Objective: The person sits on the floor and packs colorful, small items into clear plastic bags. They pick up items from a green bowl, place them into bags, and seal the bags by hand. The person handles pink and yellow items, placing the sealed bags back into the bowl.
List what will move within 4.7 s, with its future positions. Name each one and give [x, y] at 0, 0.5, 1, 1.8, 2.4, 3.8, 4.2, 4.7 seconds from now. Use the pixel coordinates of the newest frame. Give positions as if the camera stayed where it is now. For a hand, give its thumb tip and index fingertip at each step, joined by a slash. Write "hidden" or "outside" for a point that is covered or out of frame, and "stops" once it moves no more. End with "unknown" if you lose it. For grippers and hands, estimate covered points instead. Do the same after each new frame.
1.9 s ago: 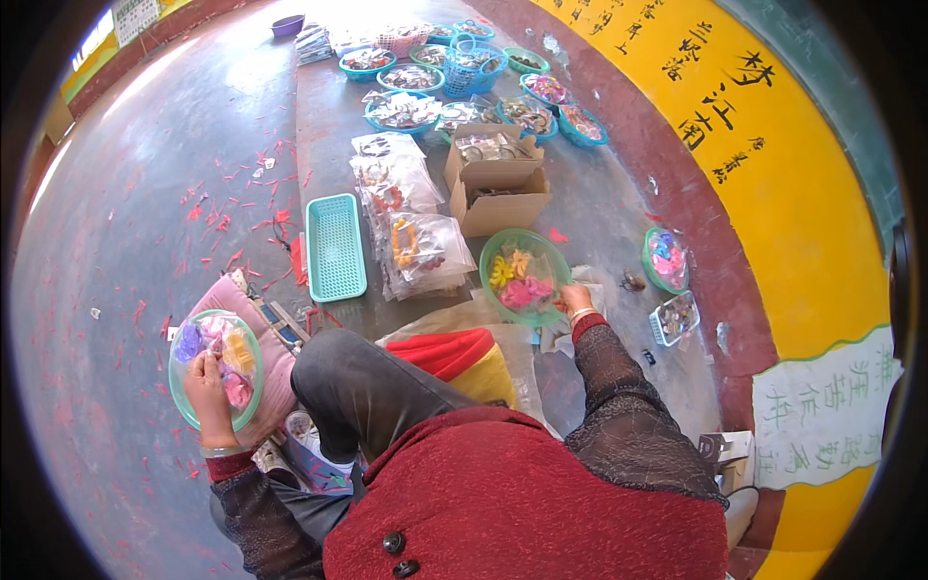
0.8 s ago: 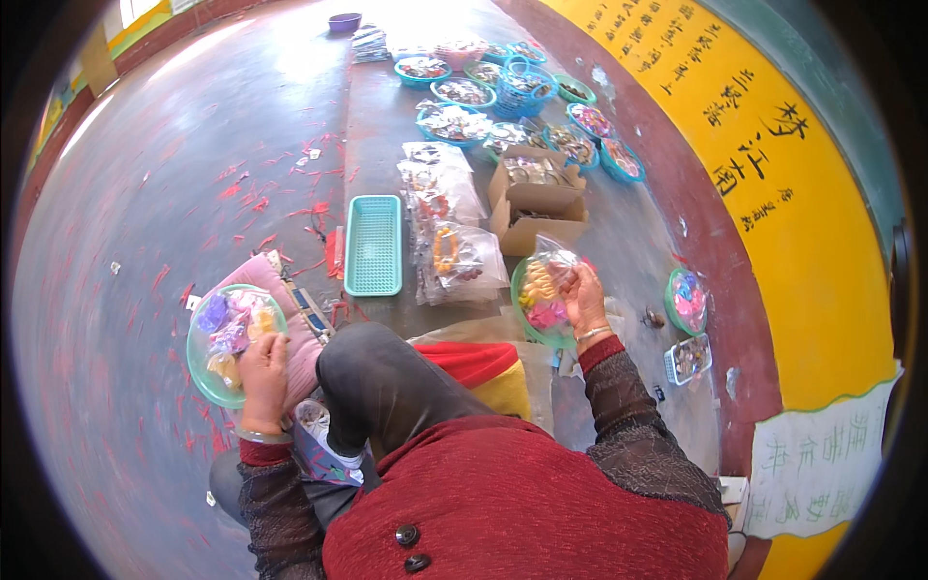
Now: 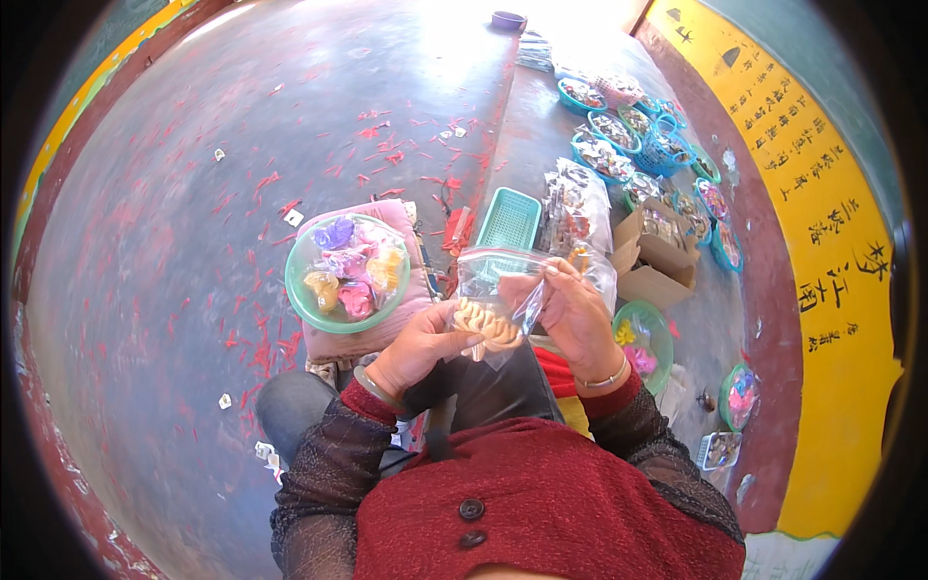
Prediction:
clear zip bag of peach-colored pieces: [493, 307] [492, 295] [490, 322] [426, 291] [360, 286] stops
left hand: [477, 335]/[491, 315] [480, 333]/[488, 321] [480, 335]/[475, 294] [410, 308]/[411, 290] [346, 284]/[340, 271] [343, 280]/[335, 265] [345, 286]/[354, 287] [329, 284]/[333, 285]
right hand: [554, 270]/[536, 261] [484, 342]/[471, 299] [488, 349]/[484, 289] [432, 307]/[424, 271] [368, 301]/[376, 282] [377, 301]/[375, 282] [435, 295]/[426, 278] [658, 337]/[653, 329]

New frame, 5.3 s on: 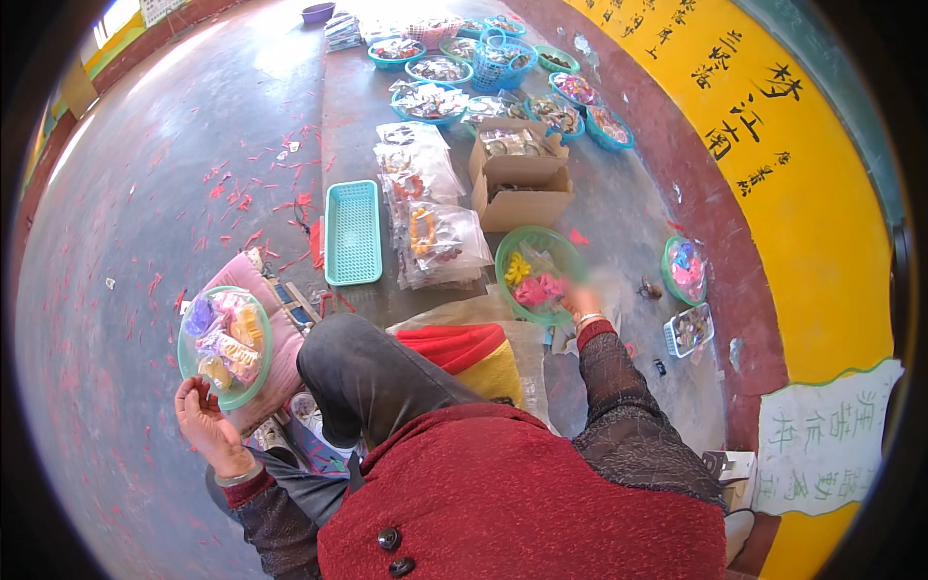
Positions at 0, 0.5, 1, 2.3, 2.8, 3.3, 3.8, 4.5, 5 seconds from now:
clear zip bag of pink pieces: [539, 290] [539, 290] [538, 293] [263, 365] [229, 395] [240, 393] [238, 387] stops
left hand: [190, 391]/[188, 382] [213, 381]/[210, 373] [225, 376]/[224, 367] [309, 385]/[294, 343] [296, 376]/[286, 344] [265, 358]/[281, 336] [296, 364]/[286, 338] [298, 381]/[289, 340] [290, 377]/[291, 346]
right hand: [566, 283]/[563, 280] [550, 278]/[557, 270] [548, 301]/[554, 291] [341, 354]/[329, 260] [300, 336]/[294, 274] [305, 338]/[292, 318] [317, 326]/[307, 291] [328, 294]/[322, 302] [329, 322]/[314, 301]

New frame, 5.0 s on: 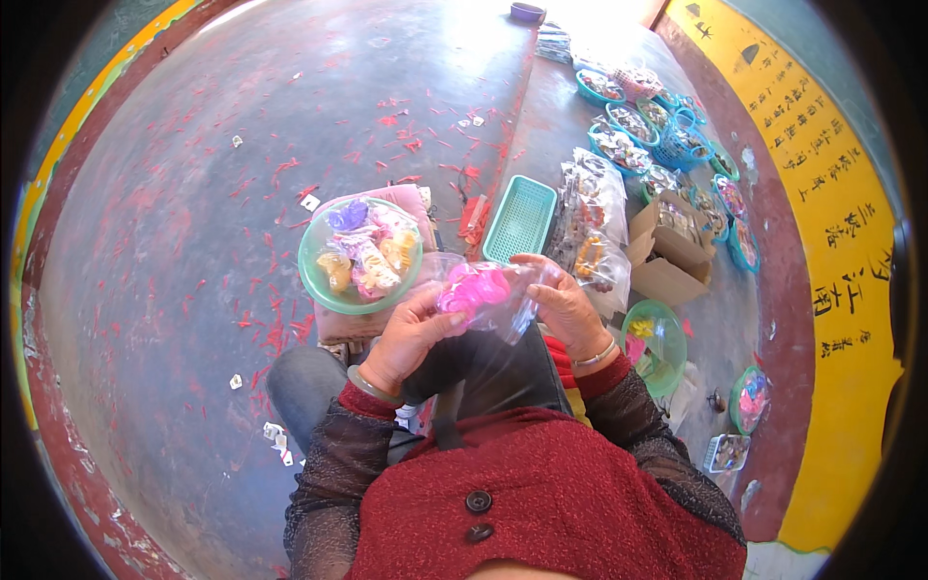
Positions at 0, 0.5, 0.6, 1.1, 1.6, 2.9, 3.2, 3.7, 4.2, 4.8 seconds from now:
clear zip bag of pink pieces: [480, 293] [490, 310] [491, 311] [491, 306] [484, 308] [475, 297] [486, 334] [479, 351] stops
left hand: [459, 314]/[468, 288] [458, 311]/[467, 294] [457, 308]/[466, 293] [446, 300]/[455, 296] [437, 294]/[445, 286] [421, 289]/[423, 276] [453, 319]/[464, 330] [466, 328]/[481, 333] [471, 333]/[485, 336] [474, 334]/[486, 334]
right hand: [530, 287]/[511, 262] [516, 324]/[497, 295] [509, 326]/[493, 298] [503, 308]/[497, 294] [496, 317]/[486, 298] [517, 300]/[512, 301] [494, 330]/[504, 333] [473, 349]/[489, 342] [491, 334]/[495, 332] [498, 327]/[495, 331]

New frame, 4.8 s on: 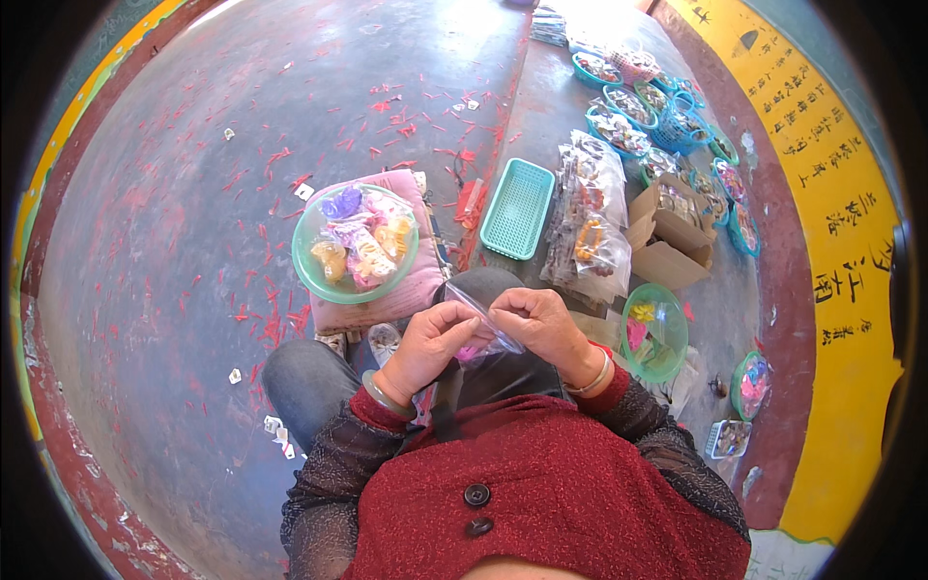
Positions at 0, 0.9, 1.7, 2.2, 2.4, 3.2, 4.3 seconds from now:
clear zip bag of pink pieces: [477, 338] [477, 344] [477, 323] [461, 323] [465, 328] [475, 333] [480, 344]
left hand: [473, 321]/[485, 322] [478, 324]/[485, 333] [459, 309]/[467, 335] [495, 343]/[481, 356] [512, 361]/[498, 365] [446, 321]/[459, 322] [462, 322]/[467, 319]
right hand: [497, 314]/[495, 318] [484, 327]/[494, 325] [528, 297]/[534, 291] [503, 367]/[490, 359] [493, 366]/[476, 350] [489, 347]/[485, 312] [490, 357]/[482, 326]

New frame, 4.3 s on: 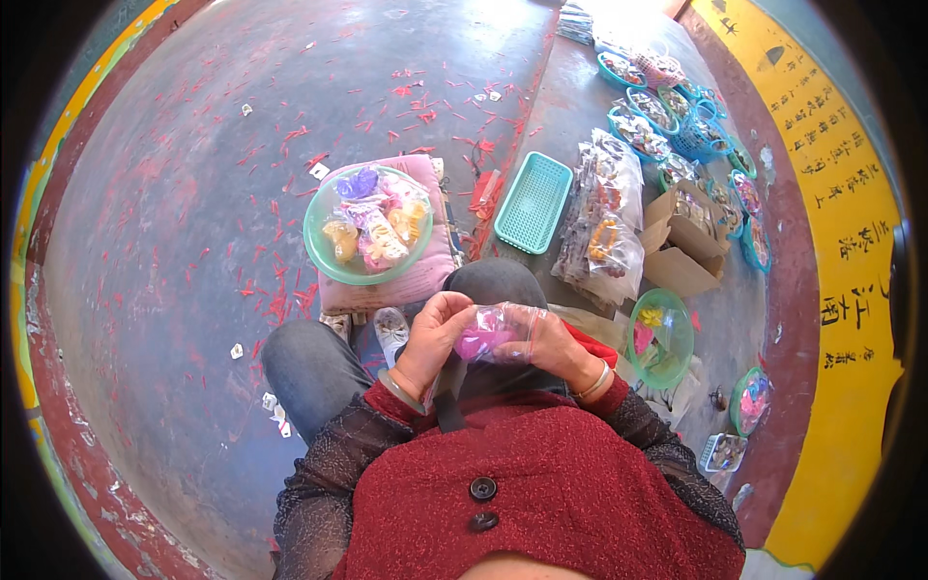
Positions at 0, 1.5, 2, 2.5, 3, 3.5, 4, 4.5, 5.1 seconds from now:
clear zip bag of pink pieces: [487, 335] [497, 320] [500, 322] [501, 328] [504, 311] [496, 296] [485, 304] [474, 312] [489, 313]
left hand: [471, 312]/[476, 308] [474, 312]/[472, 307] [485, 316]/[480, 304] [489, 326]/[486, 309] [464, 315]/[462, 306] [489, 326]/[494, 334] [503, 347]/[510, 351] [508, 355]/[513, 366] [506, 366]/[509, 363]
right hand: [496, 349]/[490, 316] [510, 322]/[509, 294] [516, 329]/[507, 300] [525, 337]/[509, 310] [520, 325]/[512, 301] [511, 315]/[506, 303] [510, 322]/[504, 317] [501, 329]/[489, 310] [545, 324]/[508, 294]

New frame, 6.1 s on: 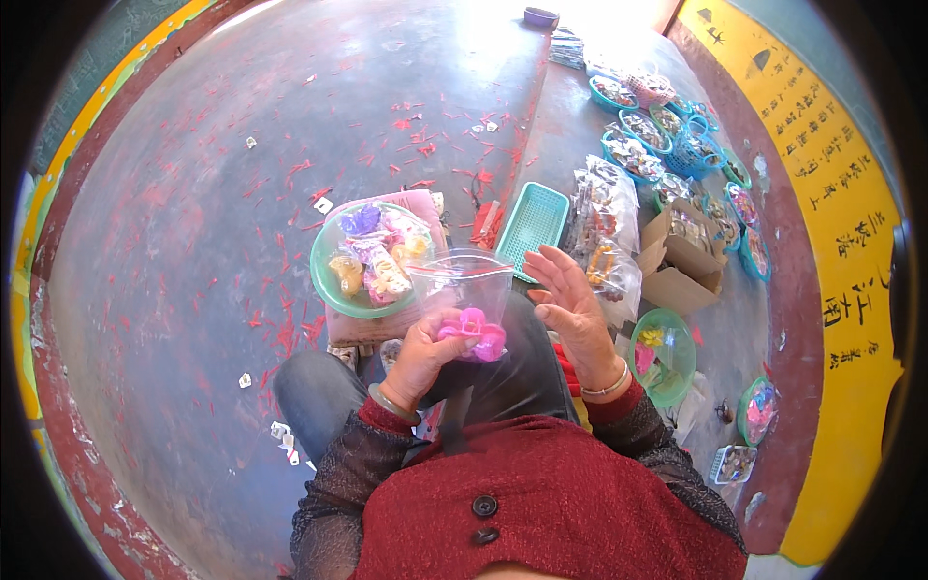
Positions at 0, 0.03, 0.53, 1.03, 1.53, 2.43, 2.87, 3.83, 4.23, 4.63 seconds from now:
clear zip bag of pink pieces: [468, 316] [469, 317] [488, 329] [489, 357] [493, 384] [489, 416] [473, 386] [461, 382] stops
left hand: [473, 337]/[474, 318] [474, 338]/[474, 319] [467, 345]/[463, 292] [463, 357]/[468, 344] [466, 374]/[473, 363] [472, 410]/[467, 405] [428, 394]/[426, 389] [437, 379]/[444, 373] [442, 383]/[448, 374] [459, 389]/[461, 379]
right hand: [533, 308]/[536, 252] [529, 309]/[534, 249] [513, 318]/[506, 305] [516, 334]/[505, 323] [525, 355]/[522, 353] [496, 402]/[498, 398] [502, 370]/[503, 366] [488, 371]/[482, 360] [481, 377]/[476, 370] [481, 379]/[482, 375]

